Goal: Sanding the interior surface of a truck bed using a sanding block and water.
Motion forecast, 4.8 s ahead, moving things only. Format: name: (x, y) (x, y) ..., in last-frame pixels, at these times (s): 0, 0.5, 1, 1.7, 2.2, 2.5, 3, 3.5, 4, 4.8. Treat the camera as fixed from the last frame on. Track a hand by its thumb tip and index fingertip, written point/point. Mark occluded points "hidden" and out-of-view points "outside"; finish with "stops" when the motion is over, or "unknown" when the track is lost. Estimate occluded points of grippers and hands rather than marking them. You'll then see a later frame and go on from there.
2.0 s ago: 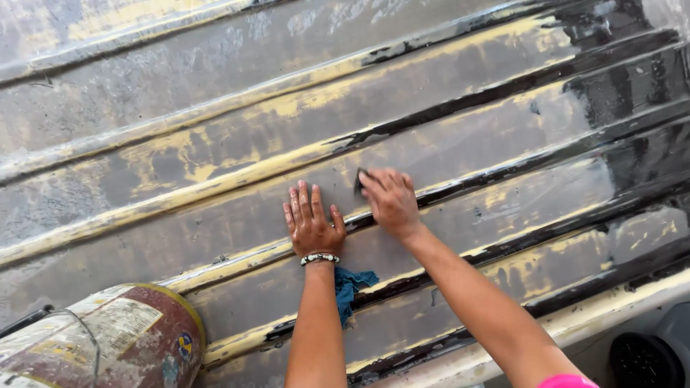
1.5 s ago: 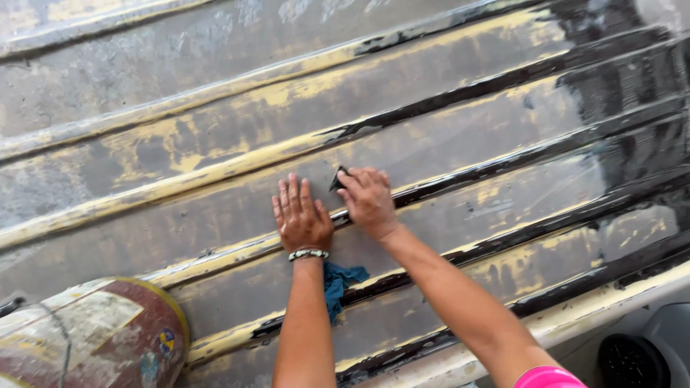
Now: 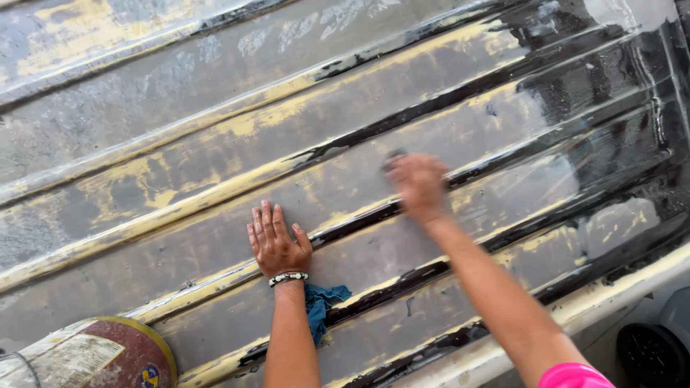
black sanding block: (395, 162) (436, 146) (410, 158) (486, 108) (485, 98) (497, 94) (445, 108) (442, 103) (461, 99) (415, 143)
left hand: (295, 226)/(277, 205) (295, 226)/(276, 205) (298, 219)/(284, 195) (373, 195)/(366, 164) (395, 185)/(394, 150) (402, 181)/(396, 147) (395, 179)/(393, 143) (393, 178)/(391, 142) (390, 174)/(391, 138) (388, 170)/(392, 137)
right hand: (395, 172)/(392, 170) (414, 155)/(417, 148) (401, 159)/(411, 151) (465, 121)/(470, 114) (471, 105)/(477, 100) (493, 96)/(501, 89) (439, 108)/(439, 116) (433, 115)/(435, 104) (452, 105)/(454, 107) (420, 144)/(424, 133)

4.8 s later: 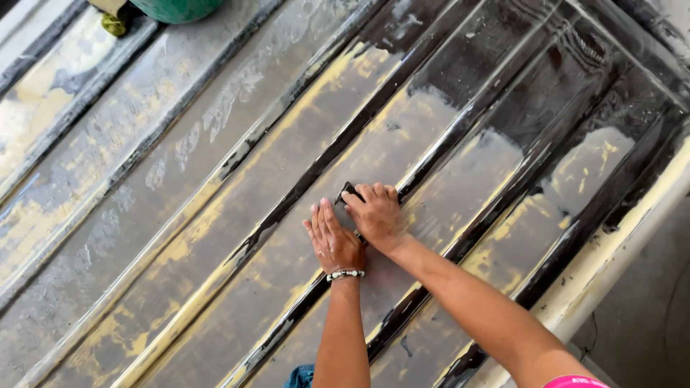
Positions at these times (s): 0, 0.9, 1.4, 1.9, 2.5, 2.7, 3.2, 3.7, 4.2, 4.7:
black sanding block: (348, 194) (411, 120) (437, 106) (382, 155) (423, 121) (364, 178) (339, 205) (300, 233) (315, 206) (347, 174)
left hand: (338, 226)/(325, 198) (345, 221)/(328, 198) (347, 222)/(330, 199) (347, 221)/(329, 197) (346, 220)/(329, 197) (346, 219)/(329, 197) (332, 231)/(322, 210) (286, 284)/(258, 266) (280, 290)/(254, 272) (280, 287)/(254, 269)
right hand: (353, 193)/(353, 181) (411, 132)/(410, 132) (425, 118)/(428, 112) (379, 170)/(380, 160) (407, 143)/(408, 135) (366, 193)/(366, 185) (349, 198)/(339, 185) (314, 242)/(304, 229) (325, 217)/(315, 207) (341, 195)/(334, 184)

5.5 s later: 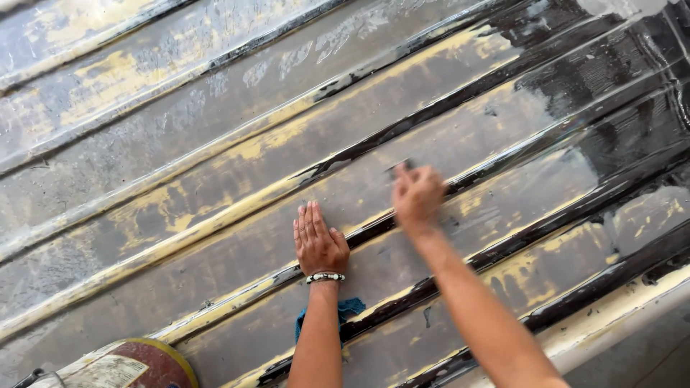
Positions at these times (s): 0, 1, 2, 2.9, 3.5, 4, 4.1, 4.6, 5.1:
black sanding block: (403, 168) (433, 143) (377, 179) (327, 217) (322, 231) (362, 198) (351, 205) (328, 221) (339, 212)
left hand: (332, 230)/(313, 202) (332, 230)/(314, 202) (332, 227)/(314, 198) (289, 236)/(274, 218) (290, 238)/(279, 219) (288, 238)/(276, 219) stops
right hand: (398, 181)/(397, 164) (429, 153)/(428, 141) (371, 195)/(366, 180) (331, 231)/(323, 227) (331, 238)/(318, 236) (368, 205)/(358, 204) (358, 214)/(346, 213) (341, 230)/(324, 231) (348, 221)/(335, 216)

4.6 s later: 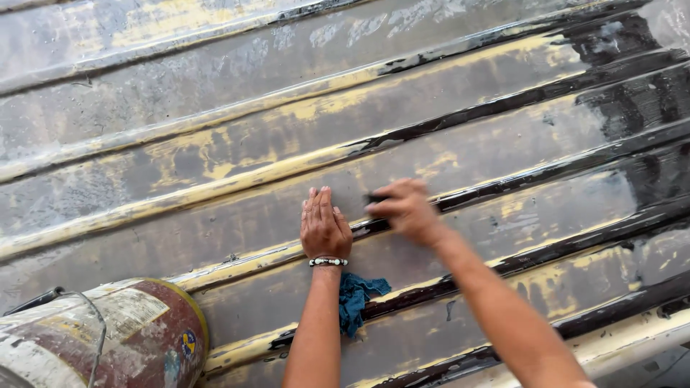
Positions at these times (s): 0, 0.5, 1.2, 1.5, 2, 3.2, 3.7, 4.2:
black sanding block: (376, 203) (389, 195) (383, 188) (362, 200) (403, 175) (365, 188) (286, 192) (464, 131)
blue rag: (357, 299) (357, 299) (357, 299) (357, 299) (357, 299) (354, 253) (347, 200) (271, 213)
left hand: (333, 210)/(326, 189) (332, 209)/(325, 187) (335, 210)/(329, 187) (337, 210)/(329, 187) (335, 210)/(327, 188) (357, 260)/(352, 239) (367, 185)/(360, 183) (303, 223)/(284, 207)
right hand: (387, 214)/(372, 212) (397, 206)/(385, 199) (392, 202)/(381, 192) (367, 211)/(357, 202) (410, 186)/(398, 179) (363, 196)/(363, 183) (293, 204)/(289, 185) (462, 142)/(473, 130)

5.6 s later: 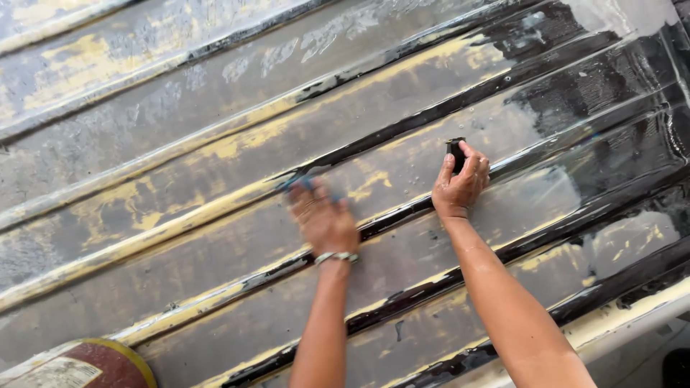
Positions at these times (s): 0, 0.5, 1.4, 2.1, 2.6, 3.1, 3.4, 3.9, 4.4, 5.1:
black sanding block: (456, 154) (470, 148) (445, 151) (512, 140) (490, 128) (469, 117) (478, 128) (479, 121) (353, 205) (381, 177)
blue rag: (302, 185) (367, 177) (331, 181) (439, 139) (549, 131) (560, 117) (377, 191) (449, 139) (344, 228) (345, 225)
left hand: (341, 200)/(312, 178) (356, 181)/(358, 169) (345, 196)/(323, 173) (449, 152)/(437, 124) (571, 124)/(555, 123) (581, 120)/(566, 134) (379, 193)/(373, 171) (464, 164)/(465, 145) (333, 214)/(326, 207) (333, 214)/(324, 203)
right hand: (448, 156)/(463, 144) (464, 154)/(480, 145) (439, 153)/(455, 140) (508, 140)/(525, 129) (525, 148)/(527, 143) (486, 107)/(466, 113) (473, 127)/(480, 117) (491, 121)/(489, 114) (359, 213)/(357, 190) (383, 191)/(380, 184)

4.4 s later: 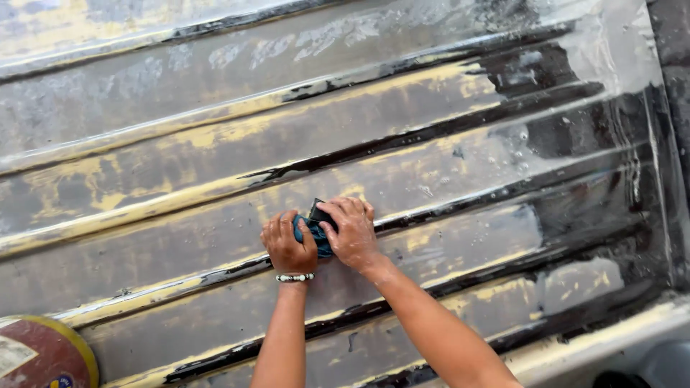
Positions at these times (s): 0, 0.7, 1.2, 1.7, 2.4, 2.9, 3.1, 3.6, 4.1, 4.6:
black sanding block: (322, 214) (356, 189) (360, 181) (383, 175) (402, 166) (366, 208) (416, 191) (373, 209) (341, 214) (127, 279)
blue rag: (310, 236) (312, 233) (311, 233) (309, 234) (308, 234) (310, 237) (310, 236) (308, 237) (305, 238) (112, 301)
left hand: (301, 220)/(294, 212) (301, 220)/(293, 207) (301, 220)/(292, 207) (300, 220)/(291, 204) (299, 220)/(290, 205) (300, 222)/(292, 208) (300, 224)/(292, 209) (299, 221)/(290, 206) (294, 219)/(287, 211) (83, 290)/(96, 286)
right hand: (328, 223)/(329, 200) (356, 204)/(354, 196) (361, 191)/(362, 185) (377, 184)/(382, 182) (395, 174)/(400, 170) (385, 206)/(379, 202) (418, 202)/(415, 197) (382, 221)/(376, 218) (350, 224)/(343, 220) (147, 285)/(132, 288)

